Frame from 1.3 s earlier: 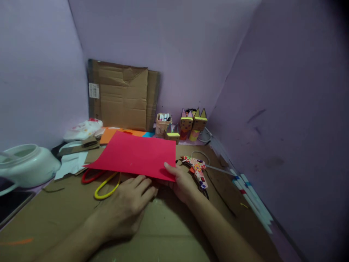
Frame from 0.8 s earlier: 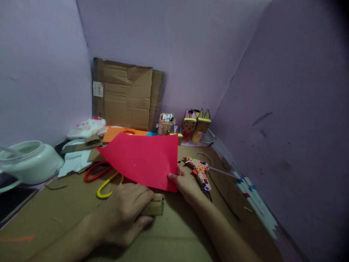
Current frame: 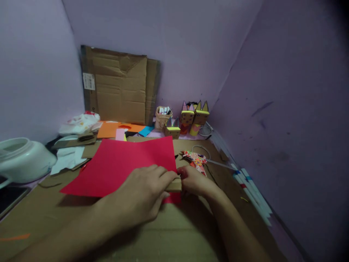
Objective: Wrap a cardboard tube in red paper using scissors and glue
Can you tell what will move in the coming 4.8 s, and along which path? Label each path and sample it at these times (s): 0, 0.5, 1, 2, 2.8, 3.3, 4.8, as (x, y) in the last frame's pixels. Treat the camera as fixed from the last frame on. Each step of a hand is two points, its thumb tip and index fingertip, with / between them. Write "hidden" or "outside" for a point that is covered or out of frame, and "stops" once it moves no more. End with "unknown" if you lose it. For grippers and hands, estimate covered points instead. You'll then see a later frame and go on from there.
red paper sheet: (130, 166) (138, 170) stops
brown cardboard tube: (162, 185) (151, 198) (161, 192) (165, 195) (167, 195) (166, 193) (167, 190)
left hand: (163, 194)/(174, 186) (142, 189)/(150, 172) (156, 196)/(161, 187) (158, 198)/(160, 192) (157, 202)/(164, 193) (159, 196)/(164, 187) (153, 201)/(159, 197)
right hand: (175, 186)/(172, 185) (174, 213)/(169, 180) (181, 215)/(172, 175) (183, 216)/(169, 188) (174, 210)/(169, 185) (177, 199)/(169, 187) (182, 199)/(173, 181)

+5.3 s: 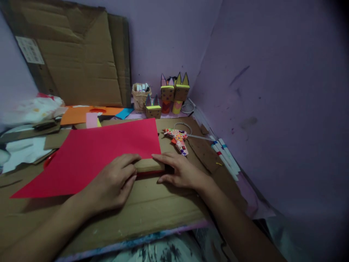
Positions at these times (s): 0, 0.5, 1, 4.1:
right hand: (157, 183)/(150, 157) (210, 200)/(204, 199) (204, 209)/(192, 196) (170, 111)/(169, 110)

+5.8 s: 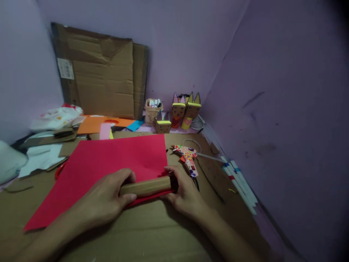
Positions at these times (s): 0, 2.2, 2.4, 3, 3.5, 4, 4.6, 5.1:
red paper sheet: (112, 171) (124, 161) (123, 164) (123, 167) (124, 164) stops
brown cardboard tube: (146, 188) (150, 188) (152, 186) stops
right hand: (162, 194)/(162, 170) (169, 196)/(172, 199) (171, 191)/(176, 197) (170, 188)/(179, 194) (172, 190)/(179, 195) stops

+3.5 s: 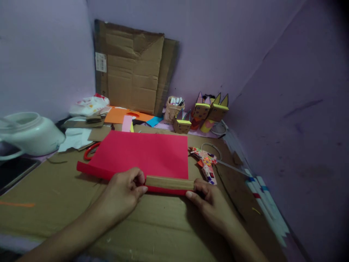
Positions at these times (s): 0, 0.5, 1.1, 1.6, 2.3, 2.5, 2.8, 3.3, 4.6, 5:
red paper sheet: (143, 156) (145, 157) (142, 156) (144, 157) (142, 160) (143, 160) (143, 161) (144, 161) (139, 167) (138, 167)
brown cardboard tube: (170, 183) (169, 183) (169, 184) (169, 184) (167, 190) stops
left hand: (145, 187)/(141, 186) (148, 185)/(144, 192) (148, 187)/(143, 192) (146, 187)/(145, 193) (143, 195)/(139, 204) (142, 195)/(138, 205) (143, 195)/(137, 204) (140, 197)/(137, 205) (60, 205)/(69, 195) (99, 192)/(105, 195)
right hand: (187, 192)/(195, 199) (187, 194)/(194, 199) (187, 194)/(196, 200) (188, 194)/(194, 202) (187, 200)/(190, 208) (188, 200)/(191, 207) (187, 199)/(191, 207) (186, 199)/(192, 208) stops

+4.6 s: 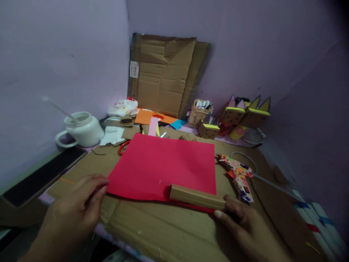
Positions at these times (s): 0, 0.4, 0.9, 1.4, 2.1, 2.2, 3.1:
left hand: (104, 189)/(109, 182) (135, 185)/(139, 189) (158, 177)/(158, 185) (151, 203)/(152, 179) (166, 197)/(166, 192) (168, 196)/(164, 197) (174, 196)/(170, 192)

